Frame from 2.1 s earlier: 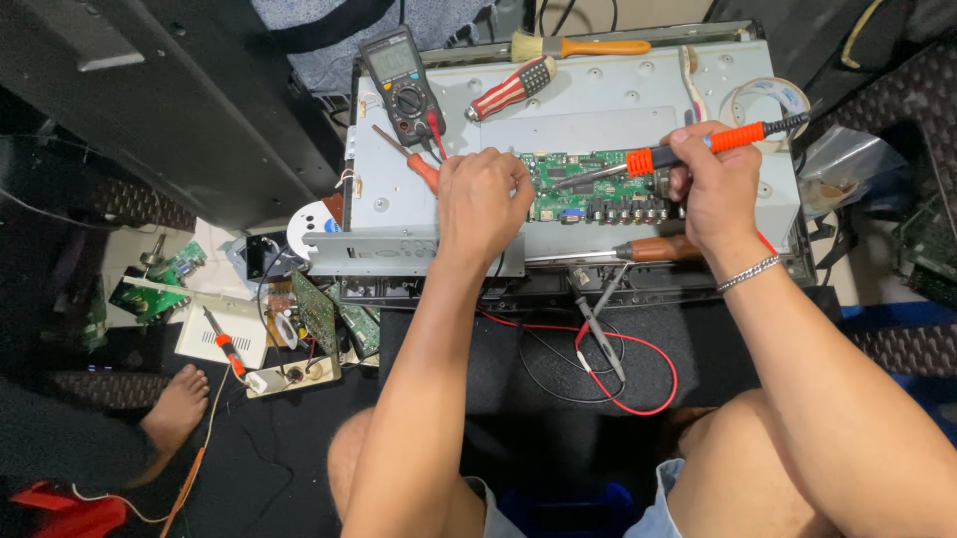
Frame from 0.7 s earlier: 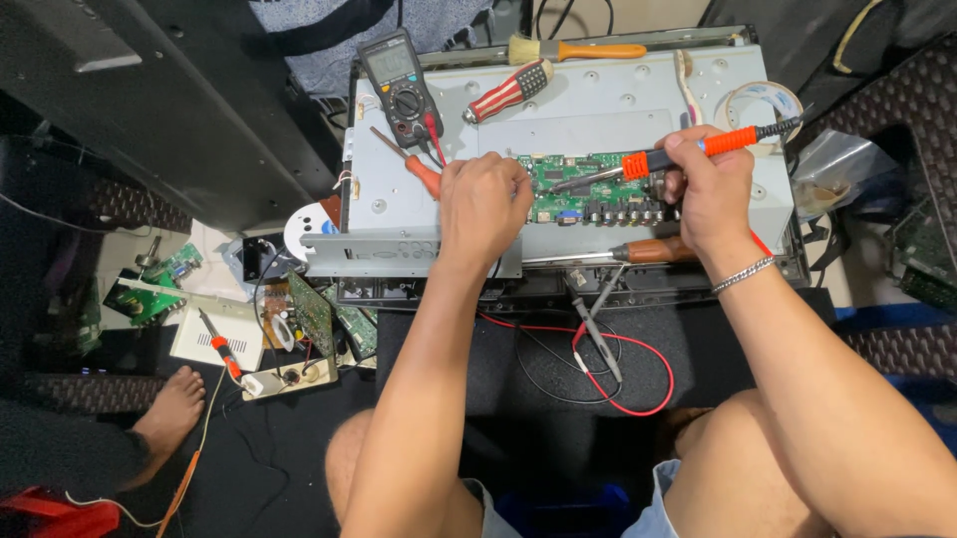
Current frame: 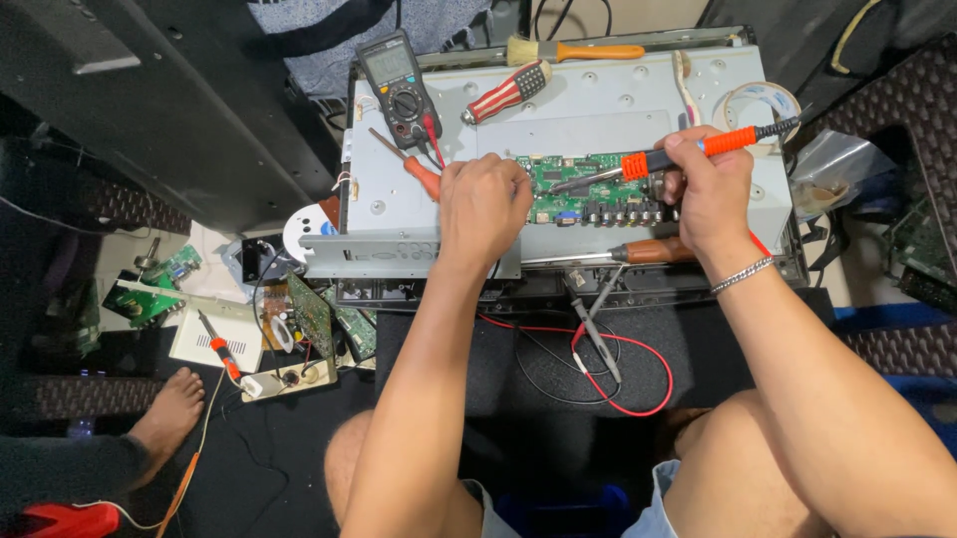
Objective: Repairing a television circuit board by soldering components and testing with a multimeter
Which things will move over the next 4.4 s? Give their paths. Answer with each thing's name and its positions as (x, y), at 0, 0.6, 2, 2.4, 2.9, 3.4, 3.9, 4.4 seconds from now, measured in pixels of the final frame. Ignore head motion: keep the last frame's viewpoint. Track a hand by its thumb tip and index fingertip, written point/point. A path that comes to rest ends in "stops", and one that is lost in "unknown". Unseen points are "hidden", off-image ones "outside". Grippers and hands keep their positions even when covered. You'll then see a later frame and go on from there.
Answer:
left hand: (523, 183)/(519, 189) (524, 186)/(521, 190) (501, 189)/(505, 184) (534, 228)/(534, 161) (539, 232)/(535, 158) stops

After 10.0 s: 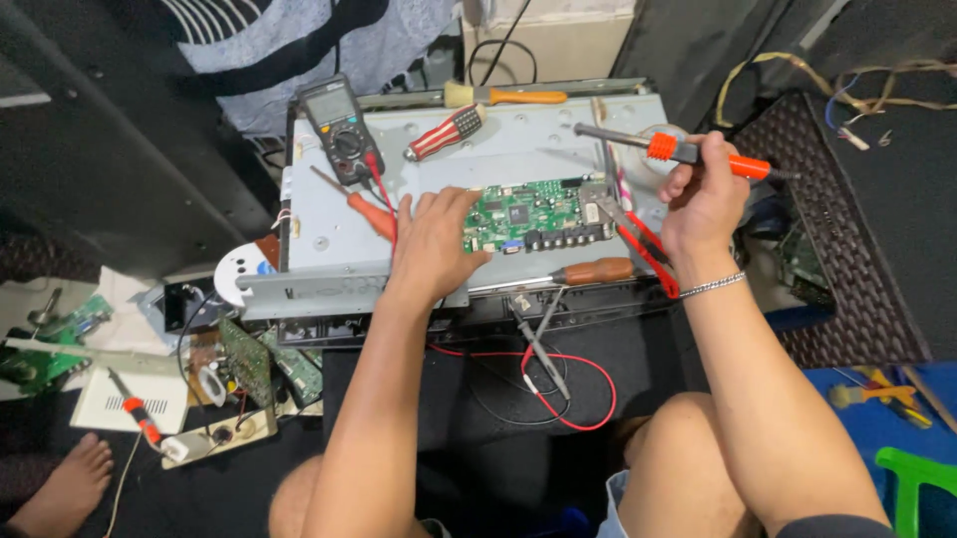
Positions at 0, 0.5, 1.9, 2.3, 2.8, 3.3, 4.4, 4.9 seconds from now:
orange and black soldering iron: (673, 149) (784, 146) (588, 195) stops
right hand: (720, 134)/(697, 142) (845, 151)/(816, 146) (607, 178)/(603, 179) (605, 178)/(600, 181) (605, 177)/(598, 178) (608, 182)/(603, 179) (598, 189)/(587, 183) (604, 183)/(589, 185)

